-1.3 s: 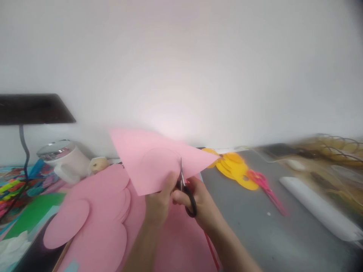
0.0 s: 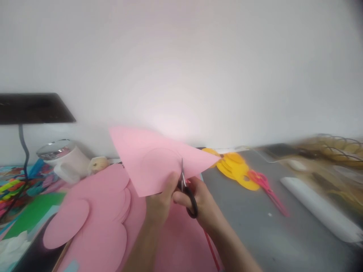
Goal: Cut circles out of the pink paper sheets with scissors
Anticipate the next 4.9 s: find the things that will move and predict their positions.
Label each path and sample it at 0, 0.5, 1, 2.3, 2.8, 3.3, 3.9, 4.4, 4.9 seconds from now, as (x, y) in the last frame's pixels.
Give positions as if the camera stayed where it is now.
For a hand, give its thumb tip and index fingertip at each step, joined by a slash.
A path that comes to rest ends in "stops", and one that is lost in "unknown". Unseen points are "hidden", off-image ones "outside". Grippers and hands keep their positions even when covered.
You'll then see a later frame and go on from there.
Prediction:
pink paper sheet with traced circles: (157, 157) (157, 157) (157, 156) (158, 153) (157, 154) (157, 153) (158, 152) (160, 150) (164, 149)
left hand: (178, 173)/(177, 181) (175, 172)/(177, 186) (178, 171)/(178, 190) (177, 172)/(174, 181) (178, 173)/(174, 182) (178, 171)/(176, 191) (178, 172)/(173, 188) (175, 171)/(169, 189) (171, 169)/(169, 182)
right hand: (170, 198)/(182, 192) (170, 196)/(178, 195) (170, 196)/(180, 198) (168, 194)/(171, 180) (168, 193)/(171, 185) (168, 192)/(171, 183) (169, 190)/(173, 191) (168, 190)/(174, 186) (166, 191)/(173, 187)

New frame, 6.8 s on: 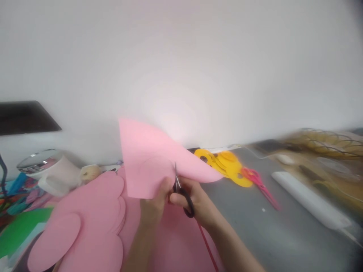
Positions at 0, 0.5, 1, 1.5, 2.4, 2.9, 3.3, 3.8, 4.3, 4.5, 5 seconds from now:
pink paper sheet with traced circles: (155, 156) (154, 158) (158, 161) (161, 164) (174, 157) (175, 161) (176, 166) (176, 167) (176, 167) (177, 167) (181, 168)
left hand: (169, 177)/(168, 187) (163, 177)/(156, 170) (165, 177)/(156, 163) (164, 178)/(154, 163) (163, 176)/(156, 163) (164, 173)/(157, 171) (164, 173)/(157, 169) (163, 175)/(156, 170) (164, 177)/(158, 173) (166, 177)/(160, 177) (168, 178)/(164, 177)
right hand: (168, 199)/(171, 195) (167, 203)/(171, 198) (164, 205)/(171, 199) (164, 206)/(172, 200) (163, 196)/(173, 194) (163, 196)/(169, 196) (164, 198)/(167, 196) (163, 201)/(170, 199) (162, 199)/(166, 200) (161, 198)/(166, 201) (164, 201)/(166, 197)

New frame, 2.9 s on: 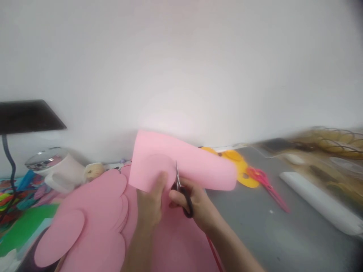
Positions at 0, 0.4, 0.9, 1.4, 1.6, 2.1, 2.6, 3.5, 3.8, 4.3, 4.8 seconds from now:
pink paper sheet with traced circles: (177, 159) (179, 164) (179, 165) (179, 165) (179, 165) (183, 166) (183, 167) (185, 166) (185, 164) (184, 165) (188, 165)
left hand: (166, 171)/(160, 170) (166, 172)/(159, 167) (166, 174)/(158, 168) (166, 175)/(160, 172) (168, 175)/(162, 176) (170, 177)/(166, 176) (172, 176)/(172, 189) (170, 177)/(165, 171) (168, 176)/(161, 167) (169, 177)/(166, 178) (167, 175)/(164, 180)
right hand: (165, 195)/(172, 195) (166, 197)/(169, 194) (165, 199)/(172, 198) (164, 198)/(168, 199) (163, 196)/(168, 200) (166, 200)/(169, 196) (166, 200)/(169, 197) (164, 204)/(169, 195) (164, 206)/(171, 199) (163, 203)/(168, 197) (161, 203)/(168, 198)

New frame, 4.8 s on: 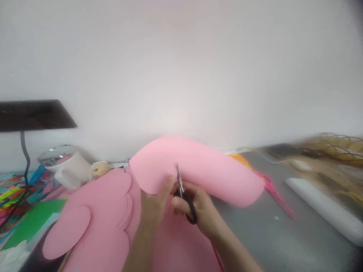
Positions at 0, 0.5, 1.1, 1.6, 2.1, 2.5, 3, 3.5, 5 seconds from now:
pink paper sheet with traced circles: (193, 166) (195, 162) (195, 165) (195, 165) (196, 166) (201, 160) (205, 160) (206, 160) (205, 164)
left hand: (172, 175)/(169, 180) (174, 177)/(168, 173) (174, 178)/(167, 177) (175, 177)/(169, 184) (173, 177)/(168, 176) (176, 177)/(172, 172) (176, 177)/(174, 174) (177, 179)/(174, 176) (174, 179)/(169, 185)

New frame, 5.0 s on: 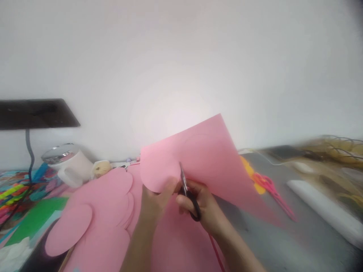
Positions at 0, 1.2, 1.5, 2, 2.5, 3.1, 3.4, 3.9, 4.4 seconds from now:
pink paper sheet with traced circles: (207, 164) (203, 168) (203, 168) (202, 170) (201, 170) (200, 178) stops
left hand: (176, 178)/(171, 185) (178, 179)/(177, 181) (178, 179)/(177, 190) (178, 180)/(177, 191) (173, 178)/(170, 177) (179, 177)/(178, 181) (179, 178)/(178, 187) (178, 177)/(178, 190) (175, 178)/(174, 187)
right hand: (172, 199)/(177, 196) (171, 201)/(178, 195) (171, 201)/(178, 196) (173, 200)/(176, 193) (174, 198)/(174, 192) (177, 194)/(179, 190) (173, 199)/(175, 189) stops

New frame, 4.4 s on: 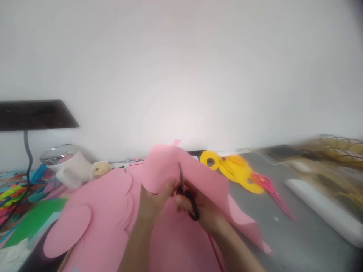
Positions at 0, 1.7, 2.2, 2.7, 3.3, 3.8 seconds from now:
pink paper sheet with traced circles: (199, 178) (209, 194) (210, 195) (193, 184) (207, 180) (203, 173)
black-handled scissors: (184, 192) hidden hidden (203, 217) (192, 185) (185, 192)
left hand: (174, 178)/(173, 187) (180, 182)/(175, 182) (179, 181)/(175, 189) (163, 173)/(156, 180) (167, 170)/(168, 170) (166, 166)/(166, 161)

